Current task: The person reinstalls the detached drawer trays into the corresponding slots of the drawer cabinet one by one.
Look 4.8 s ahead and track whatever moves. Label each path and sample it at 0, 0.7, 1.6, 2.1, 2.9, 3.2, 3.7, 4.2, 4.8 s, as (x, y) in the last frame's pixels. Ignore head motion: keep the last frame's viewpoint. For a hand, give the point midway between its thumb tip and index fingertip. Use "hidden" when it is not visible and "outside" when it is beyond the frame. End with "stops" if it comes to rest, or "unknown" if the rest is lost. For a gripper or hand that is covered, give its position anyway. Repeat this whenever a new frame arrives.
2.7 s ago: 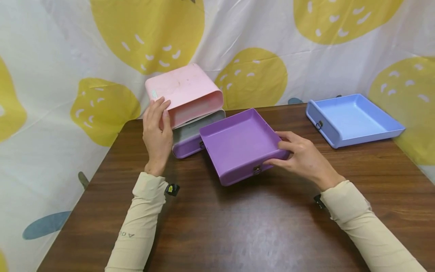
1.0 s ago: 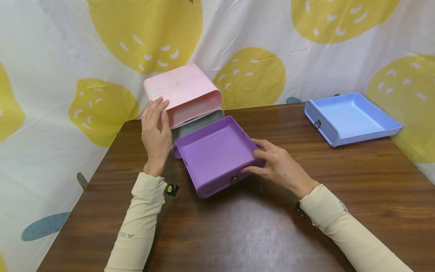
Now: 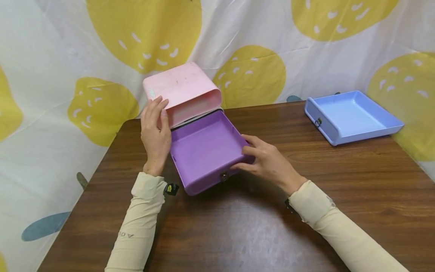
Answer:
purple drawer tray: (209, 151) (206, 147) (204, 143) (202, 142) (202, 139) (202, 138) (201, 137) stops
right hand: (241, 163) (233, 157) (235, 153) (234, 151) (232, 143) (233, 140) (230, 137) (229, 134) (228, 131)

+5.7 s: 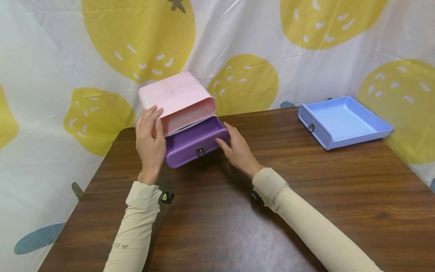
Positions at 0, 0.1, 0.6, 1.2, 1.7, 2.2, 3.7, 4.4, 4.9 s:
right hand: (223, 131) (223, 131) (220, 128) (219, 126) (218, 127) (217, 127) (218, 126) (220, 126) (238, 126)

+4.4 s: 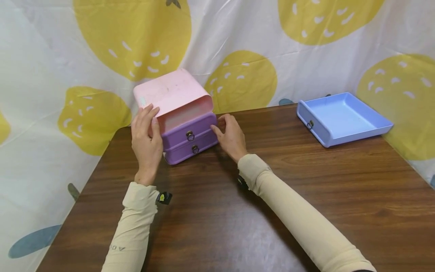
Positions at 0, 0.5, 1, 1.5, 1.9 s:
right hand: (218, 124) (236, 124) (253, 122) (269, 122) (278, 122)

